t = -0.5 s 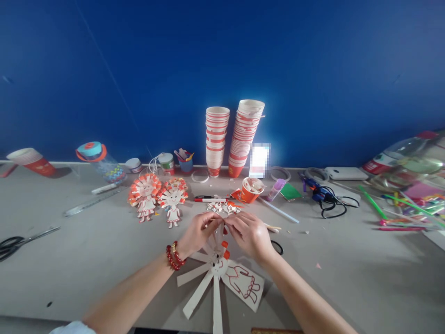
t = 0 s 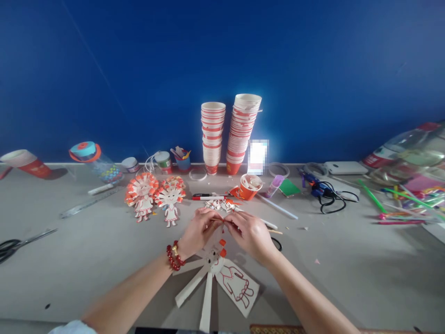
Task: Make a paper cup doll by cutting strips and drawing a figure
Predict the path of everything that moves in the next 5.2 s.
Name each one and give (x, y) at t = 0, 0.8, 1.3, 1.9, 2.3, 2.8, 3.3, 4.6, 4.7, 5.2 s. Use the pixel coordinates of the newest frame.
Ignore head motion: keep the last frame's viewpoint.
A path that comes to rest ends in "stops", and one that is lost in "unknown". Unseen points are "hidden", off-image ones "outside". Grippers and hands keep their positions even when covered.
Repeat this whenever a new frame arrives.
paper cup doll cutout with strips and drawn figure: (219, 266) (218, 264) (219, 262) (217, 261) (219, 262) (219, 261) (218, 259) (221, 255) (220, 253) (220, 251)

